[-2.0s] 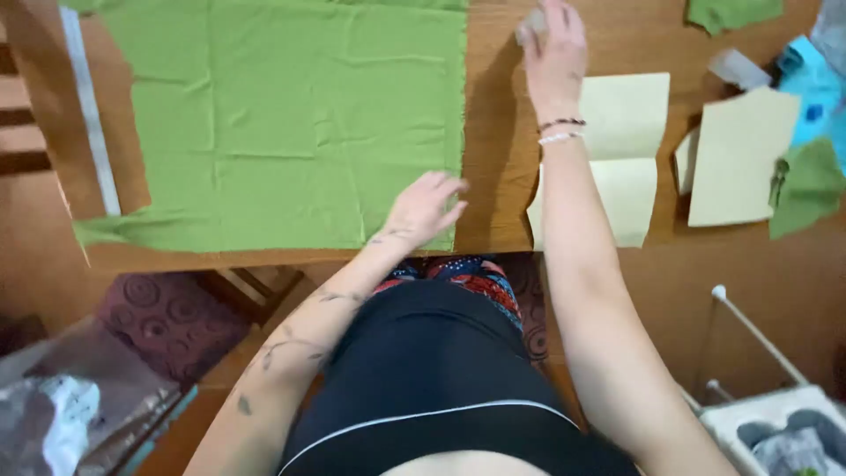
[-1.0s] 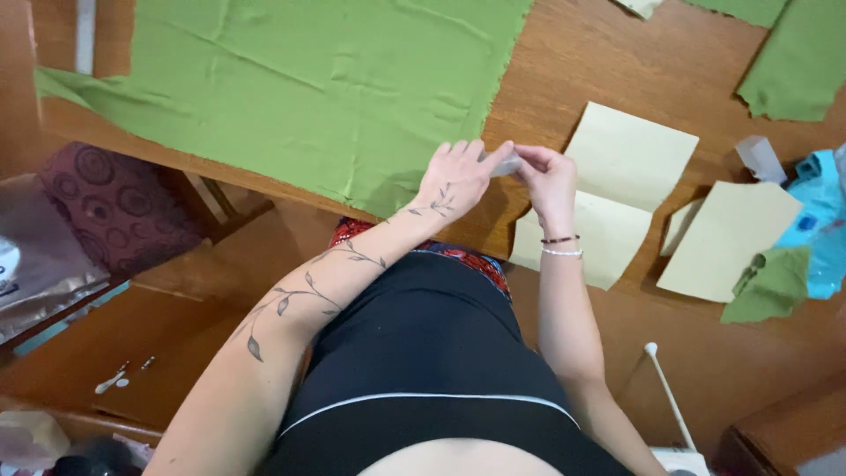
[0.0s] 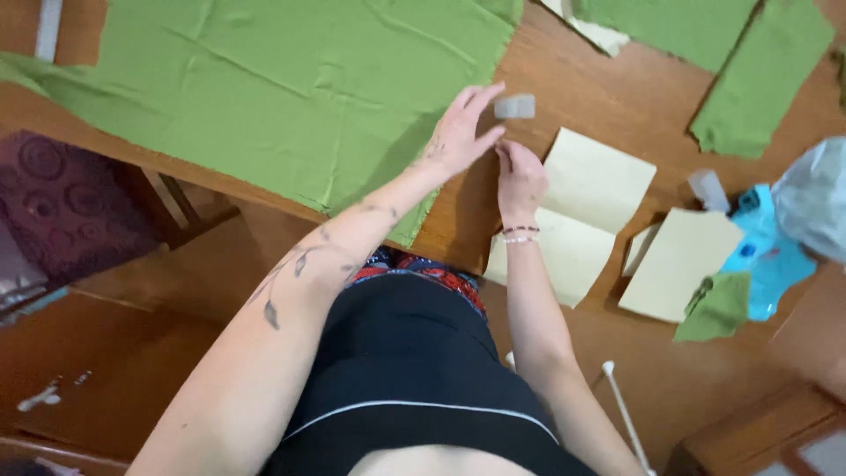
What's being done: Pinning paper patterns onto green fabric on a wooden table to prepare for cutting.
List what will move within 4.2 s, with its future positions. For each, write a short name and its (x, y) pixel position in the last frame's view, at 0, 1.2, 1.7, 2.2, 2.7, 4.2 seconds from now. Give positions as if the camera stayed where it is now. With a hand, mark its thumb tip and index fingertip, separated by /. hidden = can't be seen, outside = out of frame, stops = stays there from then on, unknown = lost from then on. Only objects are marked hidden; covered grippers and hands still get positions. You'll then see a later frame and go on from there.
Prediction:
sewing pin: hidden outside outside (344, 3) (344, 1) (329, 4)
left hand: (501, 129)/(503, 84) (374, 39)/(345, 17) (376, 43)/(342, 15) (377, 48)/(345, 16) stops
right hand: (501, 148)/(501, 143) outside outside outside outside outside

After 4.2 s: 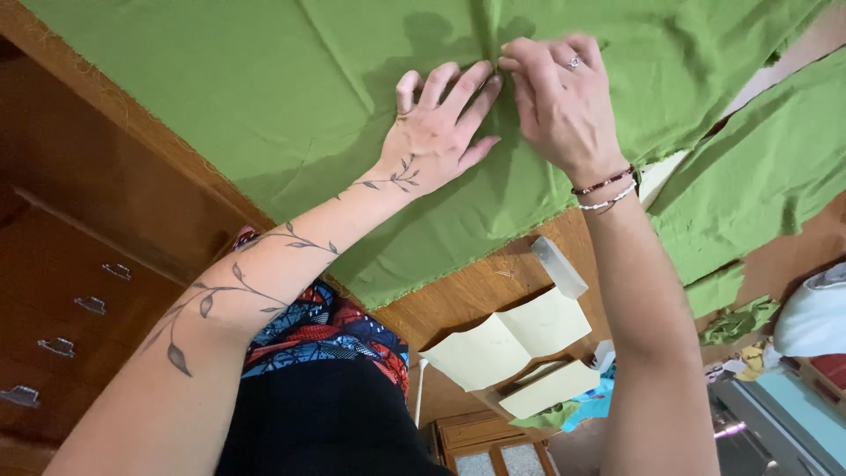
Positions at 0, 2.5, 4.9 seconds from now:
left hand: (497, 136)/(497, 79) (474, 85)/(482, 73) (475, 85)/(479, 65)

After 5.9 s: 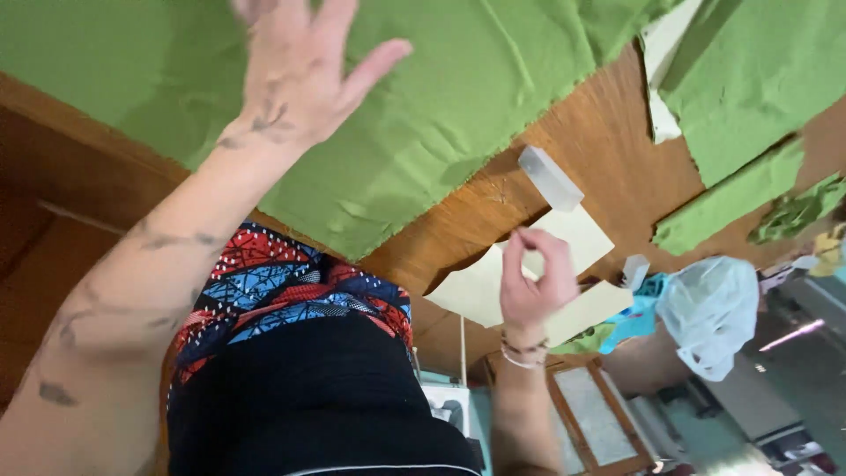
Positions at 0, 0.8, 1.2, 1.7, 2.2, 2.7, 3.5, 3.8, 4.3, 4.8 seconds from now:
dark-headed sewing pin: hidden hidden hidden (268, 73) (259, 77) (253, 84) (253, 88) (241, 87) (234, 86) (233, 83)
left hand: (411, 44)/outside (250, 177)/(247, 160) (254, 160)/(231, 124) (274, 159)/(236, 107) (277, 155)/(227, 103) (280, 150)/(227, 96) (271, 155)/(216, 102) stops
right hand: (521, 232)/(521, 234) (397, 190)/(399, 187) (288, 94)/(270, 91) (289, 75)/(266, 68) (262, 70)/(248, 72) (262, 76)/(248, 76) (259, 79)/(250, 84) (245, 82)/(236, 87) (237, 78)/(235, 84) (235, 78)/(230, 82)

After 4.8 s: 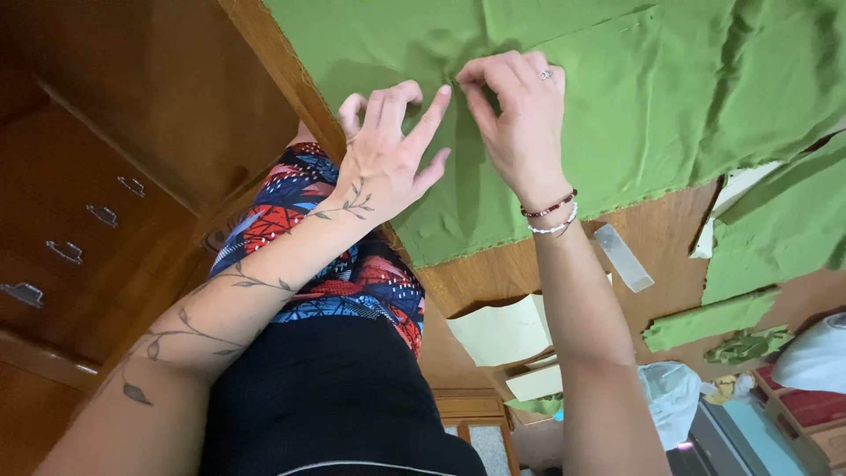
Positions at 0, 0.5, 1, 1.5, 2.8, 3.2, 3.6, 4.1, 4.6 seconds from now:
sewing pin: hidden hidden hidden (560, 252) (560, 65) (557, 62) stops
left hand: (444, 147)/(443, 91) (437, 146)/(439, 87) (483, 183)/(490, 97) (482, 206)/(488, 129) (543, 164)/(554, 102) (516, 155)/(531, 115) (540, 157)/(543, 95) (537, 157)/(543, 93) (536, 150)/(538, 93)
right hand: (467, 78)/(464, 80) (493, 86)/(490, 77) (542, 247)/(550, 244) (566, 259)/(565, 262) (582, 64)/(574, 58) (590, 84)/(580, 86) (593, 50)/(568, 46) (576, 52)/(569, 53) (579, 43)/(569, 52)

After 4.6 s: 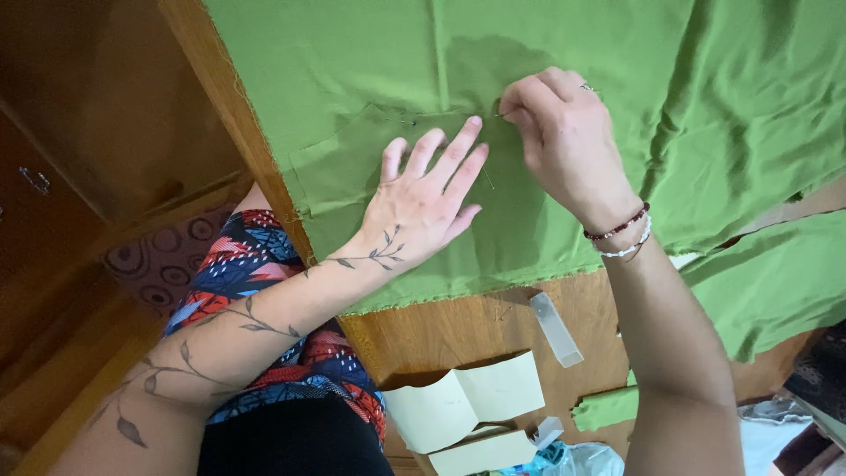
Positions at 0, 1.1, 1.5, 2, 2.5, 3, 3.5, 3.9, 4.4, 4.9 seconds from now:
sewing pin: (496, 116) (486, 120) (487, 116) (472, 117) hidden hidden hidden hidden hidden hidden
light-headed sewing pin: (490, 180) (490, 180) (490, 180) (490, 180) hidden hidden hidden (594, 172) (592, 178) hidden
left hand: (474, 204)/(479, 146) (468, 203)/(471, 155) (470, 199)/(469, 168) (456, 210)/(460, 143) (448, 222)/(446, 138) (464, 194)/(492, 138) (534, 221)/(604, 164) (537, 205)/(599, 165) (540, 207)/(599, 154) (541, 199)/(607, 156)
right hand: (521, 105)/(511, 111) (509, 109)/(500, 115) (506, 109)/(499, 115) (509, 122)/(529, 98) (495, 196)/(504, 185) (495, 188)/(502, 191) (565, 216)/(577, 211) (597, 192)/(603, 188) (589, 192)/(596, 190) (573, 191)/(576, 194)

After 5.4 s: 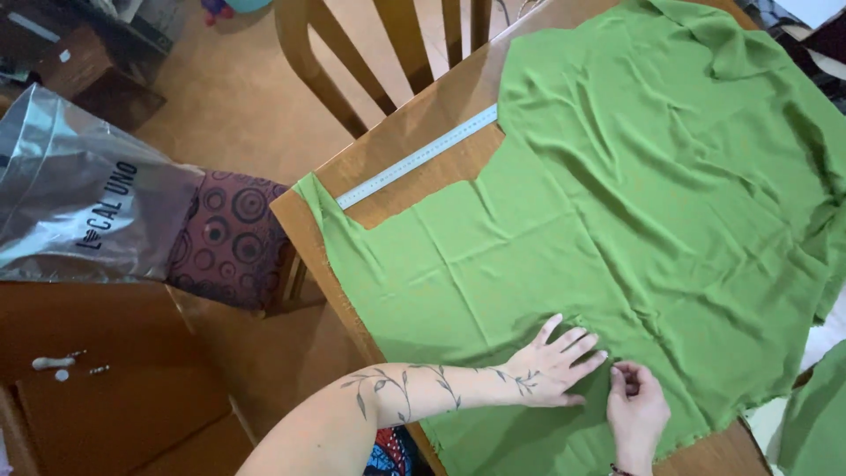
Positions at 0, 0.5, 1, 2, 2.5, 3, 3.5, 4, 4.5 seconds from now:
left hand: (585, 405)/(603, 352) (569, 421)/(603, 382) (601, 436)/(627, 387) (618, 449)/(648, 428) (618, 447)/(652, 427) (620, 445)/(652, 422) (617, 450)/(648, 418) (628, 472)/(661, 436) outside/(659, 450)
right hand: (617, 373)/(616, 370) (623, 415)/(632, 418) outside (663, 449)/(663, 448) (658, 443)/(660, 438) (656, 436)/(656, 432) (662, 427)/(670, 425) outside outside

